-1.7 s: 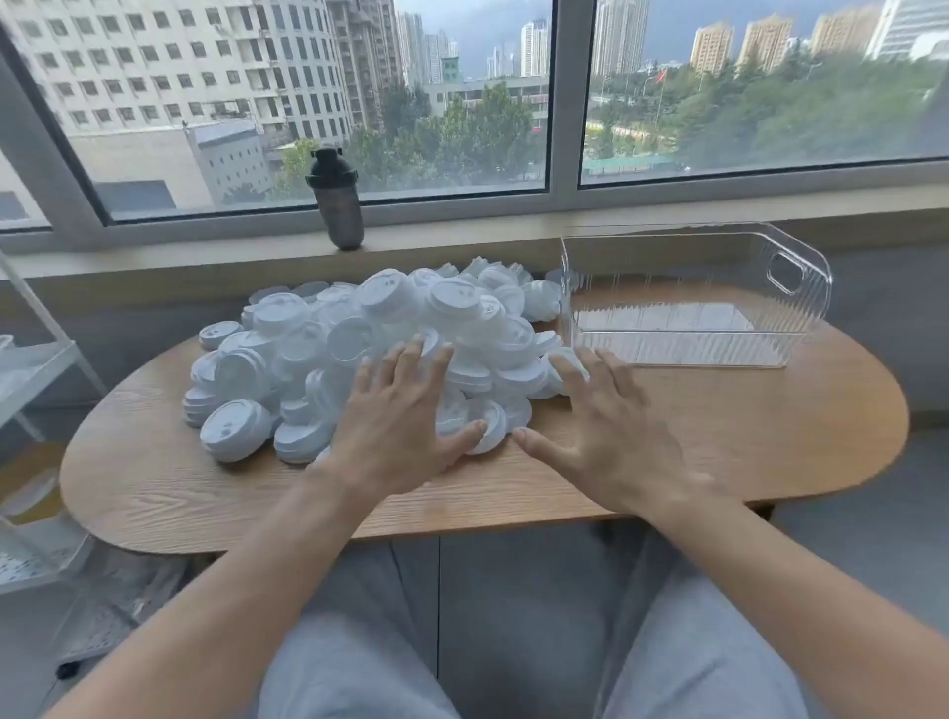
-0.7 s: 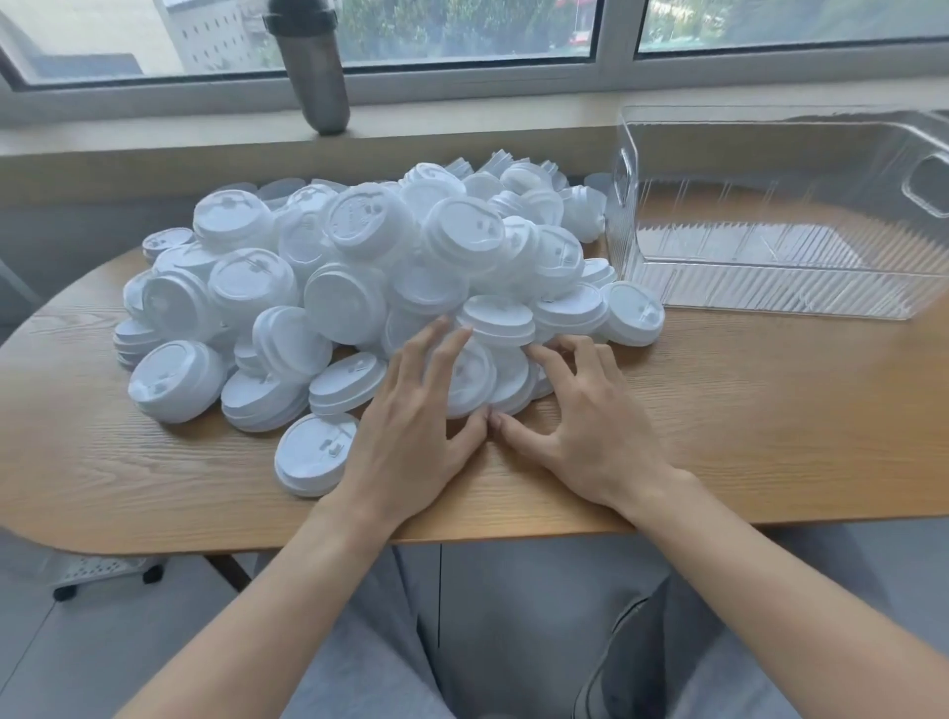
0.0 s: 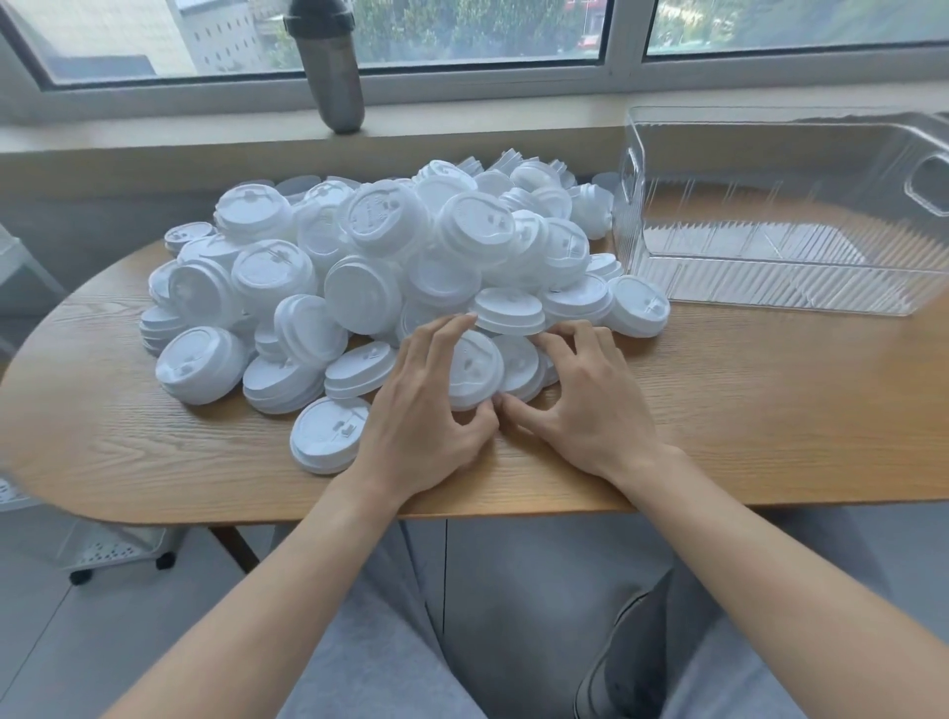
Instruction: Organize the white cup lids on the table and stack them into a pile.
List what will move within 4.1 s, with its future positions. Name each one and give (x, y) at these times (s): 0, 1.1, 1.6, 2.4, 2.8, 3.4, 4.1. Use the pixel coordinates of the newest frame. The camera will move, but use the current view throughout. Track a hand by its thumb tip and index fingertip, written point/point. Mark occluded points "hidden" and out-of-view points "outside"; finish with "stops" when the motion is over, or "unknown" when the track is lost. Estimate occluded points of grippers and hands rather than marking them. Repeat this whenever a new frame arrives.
white plastic cup lid: (469, 369) (528, 443) (513, 432) (515, 422) (531, 410) (597, 408) (598, 412)
white plastic cup lid: (517, 366) (596, 411) (593, 413) (594, 409) (591, 410) hidden hidden
left hand: (487, 404)/(469, 318) (550, 477)/(530, 360) (526, 437)/(495, 378) (526, 448)/(505, 369) (537, 441)/(516, 357) (602, 442)/(581, 367) (605, 447)/(583, 383)
right hand: (497, 394)/(534, 339) (583, 450)/(614, 380) (576, 454)/(610, 360) (588, 445)/(616, 370) (591, 445)/(610, 371) (635, 399)/(615, 371) (614, 417)/(610, 386)

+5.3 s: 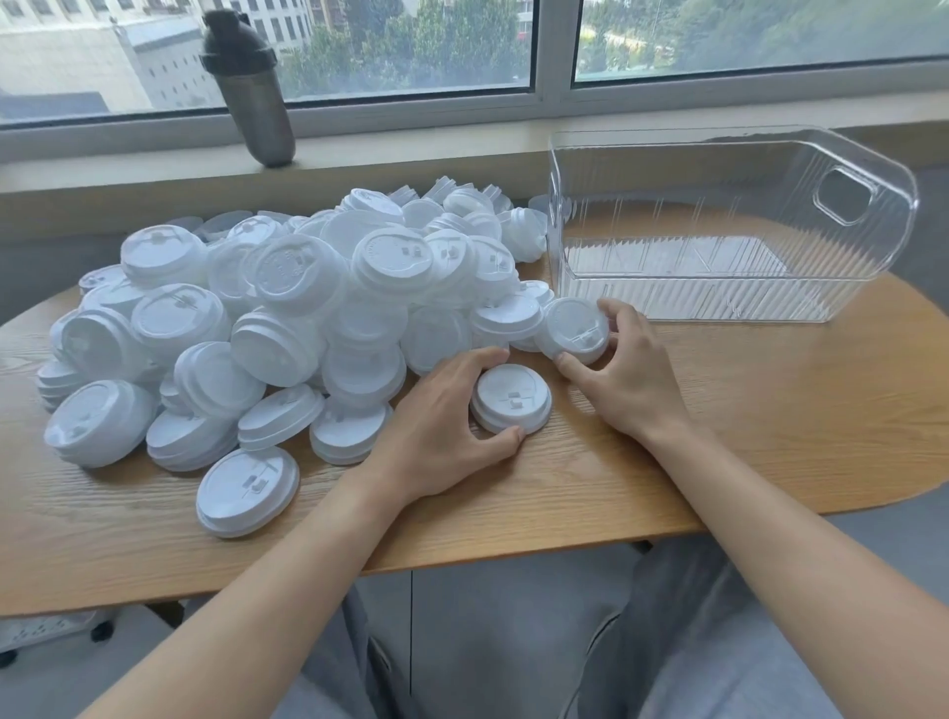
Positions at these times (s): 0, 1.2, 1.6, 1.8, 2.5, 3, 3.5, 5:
white plastic cup lid: (512, 397) (486, 428) (479, 414) (489, 409) (549, 419) (551, 420) (539, 410) (532, 408)
white plastic cup lid: (574, 329) (579, 414) (560, 424) (557, 428) hidden hidden hidden hidden
white plastic cup lid: hidden (574, 336) (574, 336) (574, 336) (574, 336) (574, 336) (574, 336) (607, 352)
left hand: (520, 429)/(503, 349) (503, 468)/(482, 377) (494, 450)/(469, 374) (506, 447)/(473, 367) (561, 462)/(541, 370) (557, 459)/(537, 364) (549, 447)/(520, 353) (541, 444)/(516, 358)
right hand: (557, 359)/(597, 305) (571, 440)/(592, 353) (553, 456)/(586, 355) (543, 464)/(576, 363) (588, 415)/(573, 394) (580, 422)/(568, 396) (602, 382)/(605, 360) (583, 377)/(626, 328)

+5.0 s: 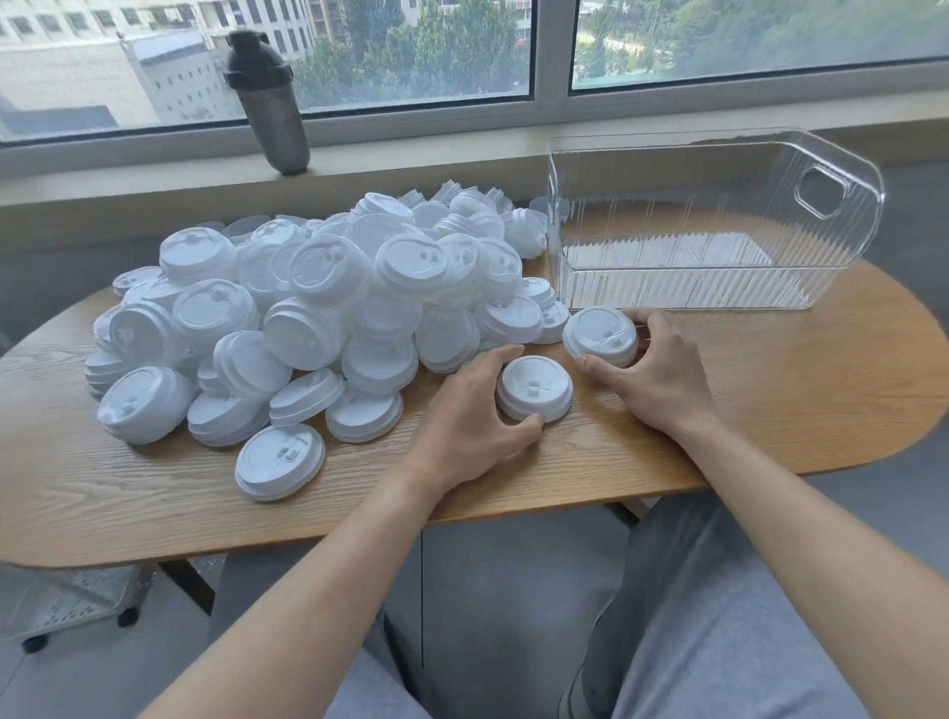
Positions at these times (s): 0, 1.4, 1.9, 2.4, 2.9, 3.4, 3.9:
white plastic cup lid: (534, 387) (533, 387) (534, 387) (533, 387) (517, 381) (500, 378) (538, 379)
white plastic cup lid: (601, 336) (600, 350) (602, 348) (605, 351) (594, 371) (585, 391) (575, 410)
left hand: (542, 418)/(518, 343) (541, 419)/(517, 344) (541, 419)/(517, 344) (540, 418)/(516, 346) (533, 412)/(508, 350) (515, 407)/(489, 349) (558, 410)/(522, 343)
right hand: (579, 360)/(618, 316) (574, 368)/(618, 327) (574, 370)/(614, 328) (576, 373)/(615, 327) (566, 388)/(613, 355) (580, 417)/(601, 344) (586, 401)/(589, 348)

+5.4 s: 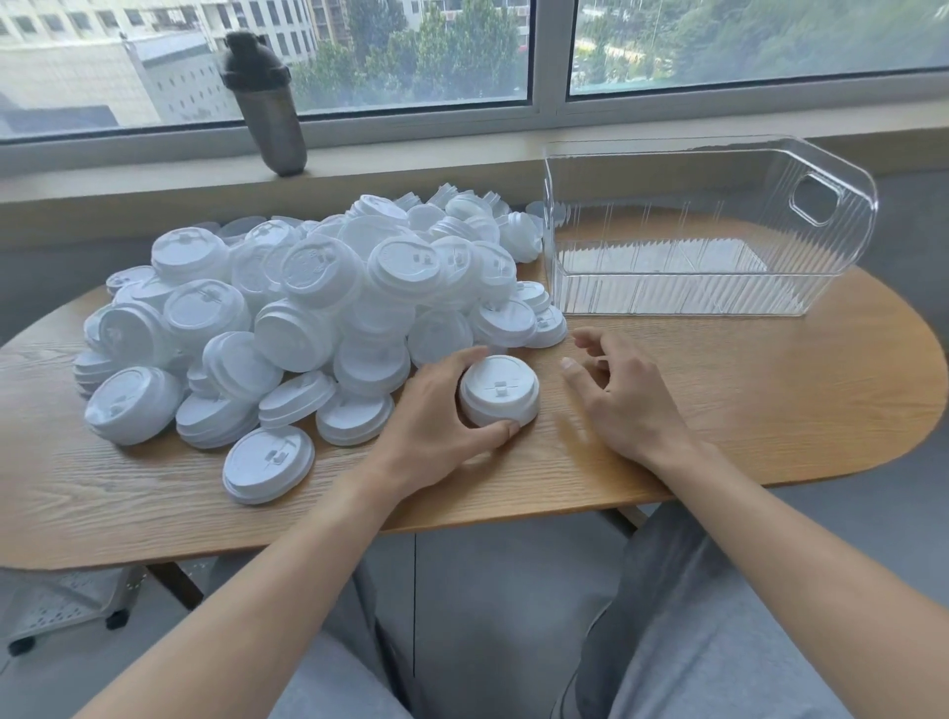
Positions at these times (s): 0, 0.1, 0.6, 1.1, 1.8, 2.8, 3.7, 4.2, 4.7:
white plastic cup lid: (500, 387) (486, 391) (479, 395) (481, 397) (480, 398) (477, 393) (529, 394) (533, 403) (519, 412)
white plastic cup lid: (503, 322) (503, 322) (506, 321) (543, 343) (573, 389) (557, 399) (545, 435) hidden hidden
left hand: (513, 426)/(486, 349) (498, 431)/(472, 354) (501, 432)/(467, 356) (498, 433)/(466, 360) (499, 435)/(467, 363) (499, 436)/(467, 356) (542, 440)/(520, 360) (549, 447)/(526, 367) (535, 458)/(514, 372)
right hand: (564, 360)/(573, 335) (545, 350)/(560, 324) (477, 333)/(530, 301) (526, 364)/(557, 320) (549, 413)/(596, 344) (556, 431)/(575, 365) (568, 401)/(556, 369) (561, 401)/(551, 375) (565, 383)/(564, 356)

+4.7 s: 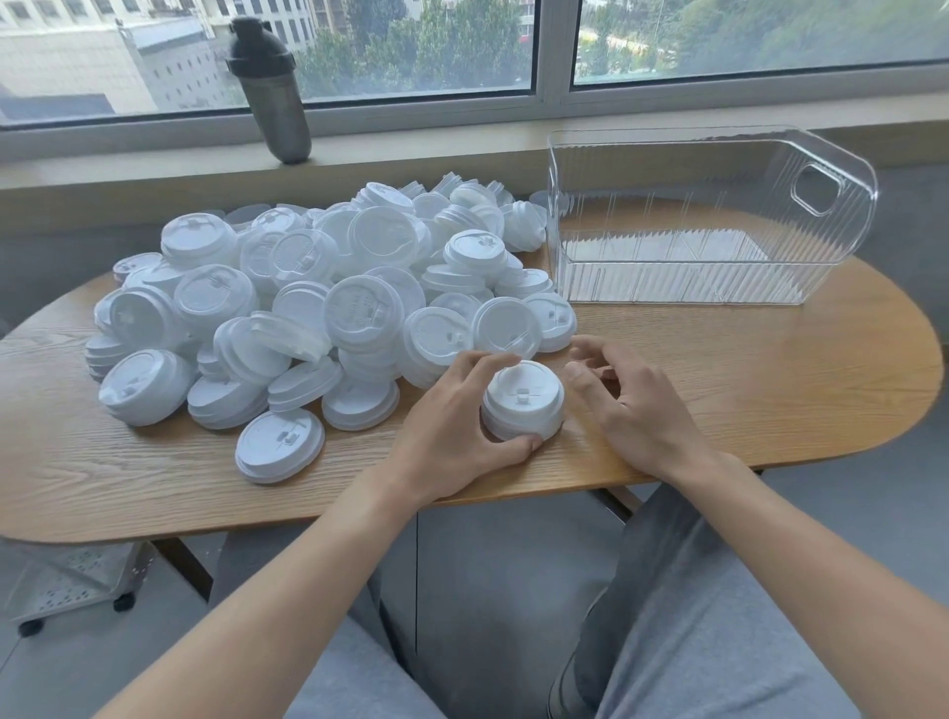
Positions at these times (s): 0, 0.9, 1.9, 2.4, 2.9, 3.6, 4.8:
white plastic cup lid: (523, 394) (482, 395) (479, 385) (505, 369) (533, 371) (539, 381) (523, 370)
white plastic cup lid: (506, 328) (505, 331) (555, 386) (553, 400) (550, 414) hidden hidden
left hand: (539, 439)/(519, 356) (499, 438)/(479, 363) (491, 429)/(467, 350) (519, 413)/(494, 341) (547, 413)/(524, 342) (553, 424)/(526, 346) (534, 411)/(499, 333)
right hand: (568, 367)/(567, 341) (509, 366)/(538, 307) (560, 414)/(571, 350) (537, 432)/(559, 358) (583, 366)/(566, 343) (573, 376)/(561, 355) (538, 348)/(558, 295)

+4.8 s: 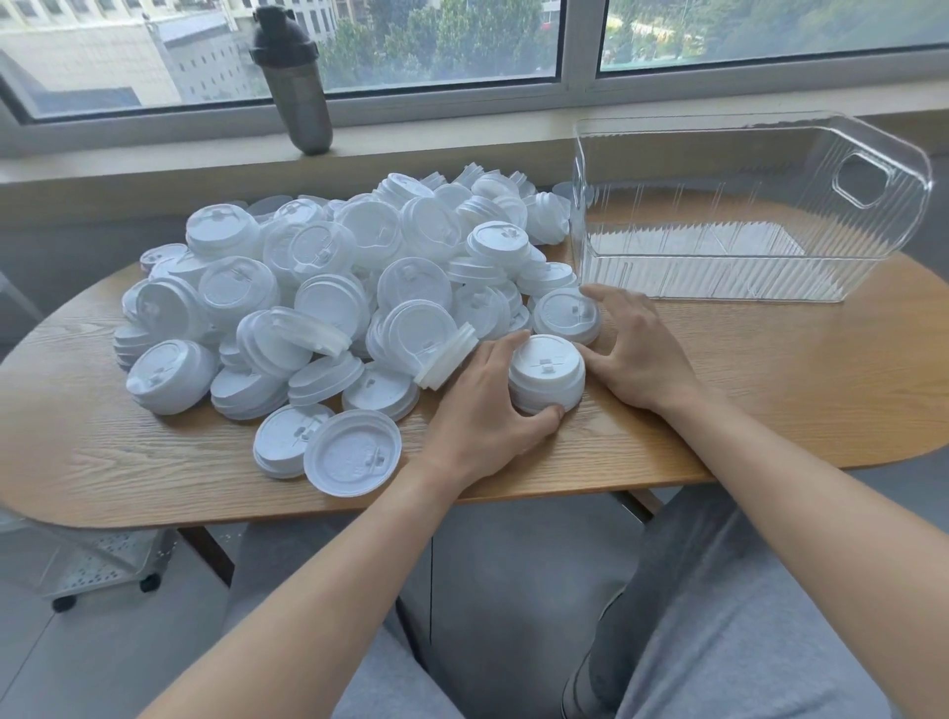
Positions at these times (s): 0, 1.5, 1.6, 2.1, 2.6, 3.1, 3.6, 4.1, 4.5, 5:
white plastic cup lid: (546, 366) (536, 360) (536, 358) (578, 342) (597, 362) (593, 365) (550, 363) stops
white plastic cup lid: (565, 316) (613, 369) (610, 374) (613, 393) hidden hidden hidden hidden hidden hidden
left hand: (557, 409)/(522, 328) (552, 403)/(519, 327) (553, 399)/(521, 326) (596, 386)/(565, 309) (618, 408)/(581, 329) (611, 415)/(573, 332) (562, 410)/(533, 323) stops
right hand: (562, 344)/(583, 289) (601, 392)/(633, 335) (594, 396)/(625, 339) (637, 360)/(626, 331) (635, 350)/(613, 338) (625, 354)/(608, 335) (588, 341)/(598, 305) (549, 318)/(585, 280) (538, 310)/(583, 284) (554, 316)/(597, 293)

